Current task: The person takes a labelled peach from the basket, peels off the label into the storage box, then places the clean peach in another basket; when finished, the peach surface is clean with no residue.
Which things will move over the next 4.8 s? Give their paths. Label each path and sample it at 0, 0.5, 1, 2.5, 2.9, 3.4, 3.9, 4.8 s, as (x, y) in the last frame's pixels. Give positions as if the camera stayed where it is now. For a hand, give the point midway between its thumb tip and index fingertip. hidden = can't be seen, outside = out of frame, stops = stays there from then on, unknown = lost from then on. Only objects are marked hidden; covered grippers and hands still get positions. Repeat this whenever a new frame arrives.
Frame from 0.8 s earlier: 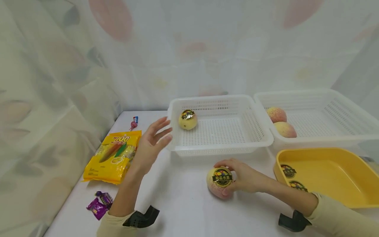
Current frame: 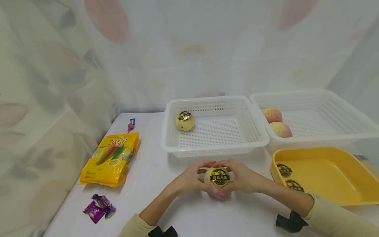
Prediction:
black and gold label: (220, 177) (219, 176) (219, 176) (302, 167) stops
right hand: (213, 179) (222, 167) (222, 173) (303, 167) (303, 168) (304, 164) (284, 158) (215, 174)

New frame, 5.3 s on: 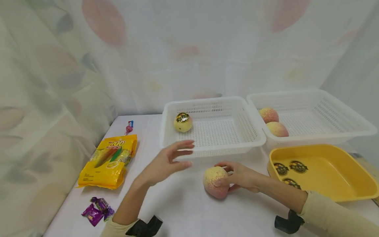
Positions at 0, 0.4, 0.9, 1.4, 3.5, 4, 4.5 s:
pink and yellow peach: (216, 182) (216, 183) (217, 183) (231, 158) hidden hidden (289, 116)
left hand: (187, 152) (153, 132) (163, 140) stops
right hand: (211, 176) (212, 176) (212, 176) (227, 151) unknown

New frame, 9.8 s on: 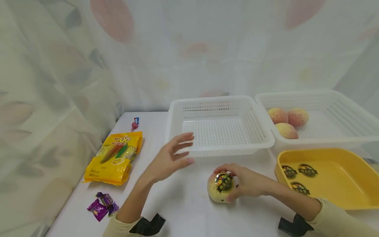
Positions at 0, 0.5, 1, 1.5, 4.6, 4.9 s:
black and gold label: (224, 182) (224, 183) (224, 182) (224, 183) (323, 189) (323, 189)
left hand: (189, 146) (214, 178) (217, 183) stops
right hand: (216, 186) (216, 186) (220, 178) (225, 172) (315, 175) (289, 160)

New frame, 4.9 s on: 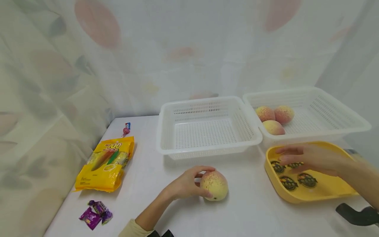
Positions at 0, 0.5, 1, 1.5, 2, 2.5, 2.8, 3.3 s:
yellow peach with pink blush: (214, 186) (214, 186) (214, 186) (215, 186) (214, 186) (215, 182) (236, 145) hidden
left hand: (210, 184) (211, 184) (208, 180) (147, 134) (156, 140) (161, 141) (161, 141) unknown
right hand: (276, 156) (221, 172) (208, 178) (208, 178) (208, 179) (210, 173) (233, 140) unknown

